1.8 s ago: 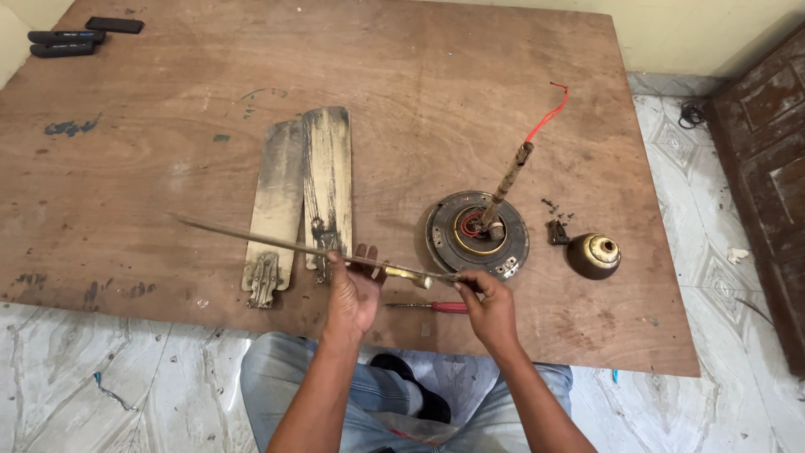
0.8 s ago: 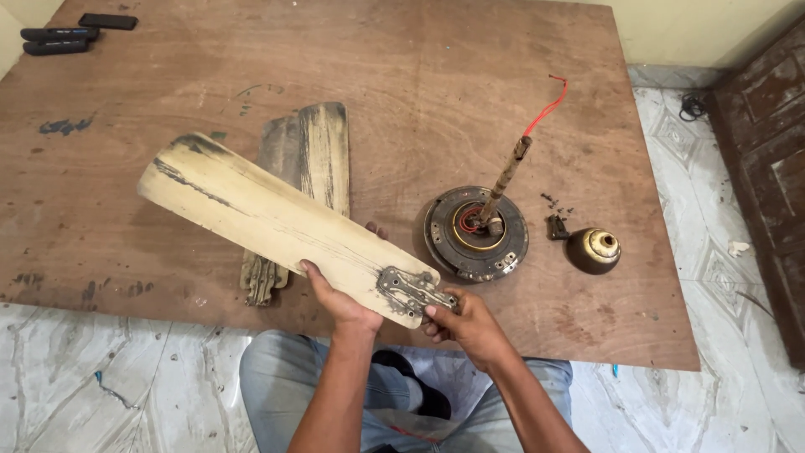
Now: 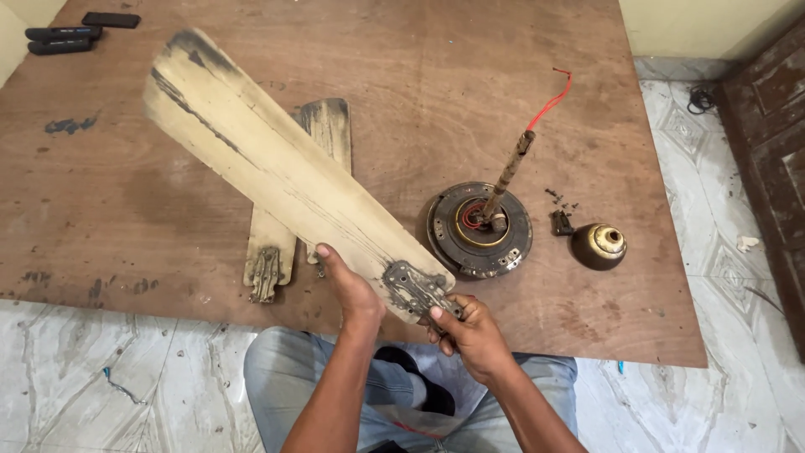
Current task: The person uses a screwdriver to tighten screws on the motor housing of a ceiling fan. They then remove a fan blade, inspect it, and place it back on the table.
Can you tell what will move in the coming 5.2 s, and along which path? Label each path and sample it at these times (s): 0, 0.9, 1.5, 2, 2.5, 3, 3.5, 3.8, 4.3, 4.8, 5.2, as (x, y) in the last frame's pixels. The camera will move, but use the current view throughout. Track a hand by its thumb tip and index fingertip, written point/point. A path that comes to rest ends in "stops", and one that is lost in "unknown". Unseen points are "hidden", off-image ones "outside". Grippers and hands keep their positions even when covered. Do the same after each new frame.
cream fan blade with metal bracket: (296, 180) (312, 231) (307, 252) (305, 254) (307, 246) (302, 251) (299, 249) (303, 251) (305, 245) (295, 252) (300, 252)
left hand: (318, 250)/(330, 225) (377, 265)/(376, 249) (370, 277)/(369, 262) (372, 277)/(374, 264) (375, 273)/(376, 261) (370, 275)/(373, 263) (370, 274)/(371, 262) (368, 276)/(370, 266) (351, 261)/(367, 247) (370, 268)/(370, 252) (368, 266)/(369, 253)
right hand: (433, 307)/(429, 315) (474, 273)/(470, 268) (470, 263)/(467, 259) (470, 263)/(467, 257) (473, 268)/(470, 262) (471, 270)/(469, 264) (469, 273)/(466, 265) (466, 274)/(463, 267) (465, 272)/(467, 267) (478, 267)/(470, 263) (467, 274)/(462, 266)

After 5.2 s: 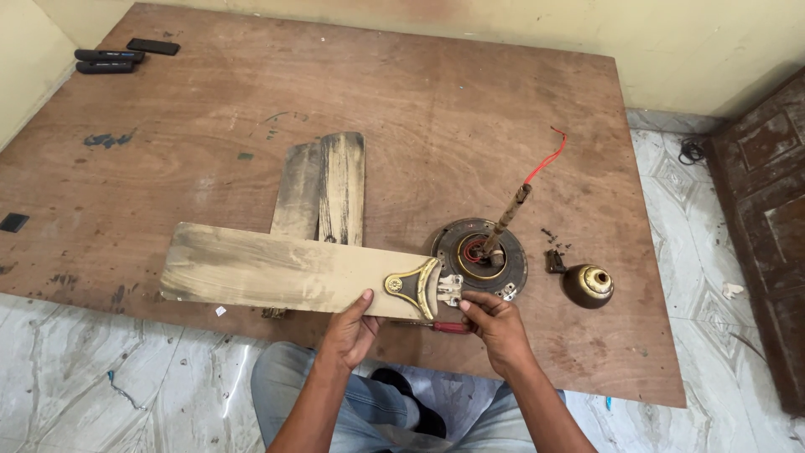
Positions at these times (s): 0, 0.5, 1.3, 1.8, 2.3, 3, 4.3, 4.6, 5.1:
cream fan blade with metal bracket: (306, 276) (312, 274) (316, 279) (312, 279) (321, 269) (326, 265) (329, 269) stops
left hand: (369, 292)/(371, 279) (366, 297)/(368, 286) (363, 303)/(367, 294) (371, 289)/(365, 280) (376, 283)/(371, 277) (377, 278)/(370, 273) (381, 286)/(377, 285) (403, 312)/(398, 312) (451, 340)/(443, 334)
right hand: (464, 305)/(460, 297) (452, 317)/(449, 306) (464, 309)/(465, 289) (471, 280)/(501, 236) (466, 272)/(494, 232) (466, 273)/(491, 243) (468, 275)/(492, 238) (516, 260)/(526, 239) (584, 244)/(587, 232)

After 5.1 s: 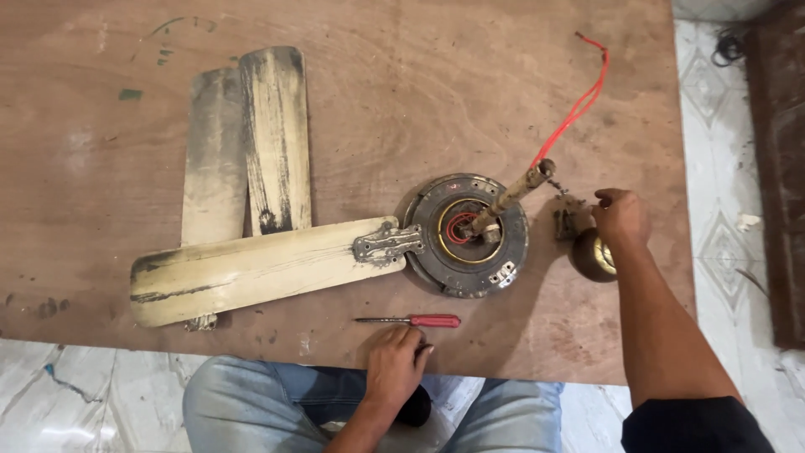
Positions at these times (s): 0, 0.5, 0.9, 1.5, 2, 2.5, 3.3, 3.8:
left hand: (429, 349)/(419, 344) (433, 349)/(421, 343) (435, 352)/(421, 343) (432, 352)/(417, 342) (423, 366)/(415, 351) (418, 355)/(419, 332) (414, 312)/(420, 305) (419, 311)/(425, 299)
right hand: (593, 211)/(598, 194) (581, 205)/(584, 197) (577, 207)/(580, 199) (517, 312)/(516, 302) (490, 325)/(492, 308) (479, 318)/(484, 304) (429, 320)/(435, 294) (430, 318)/(429, 304)

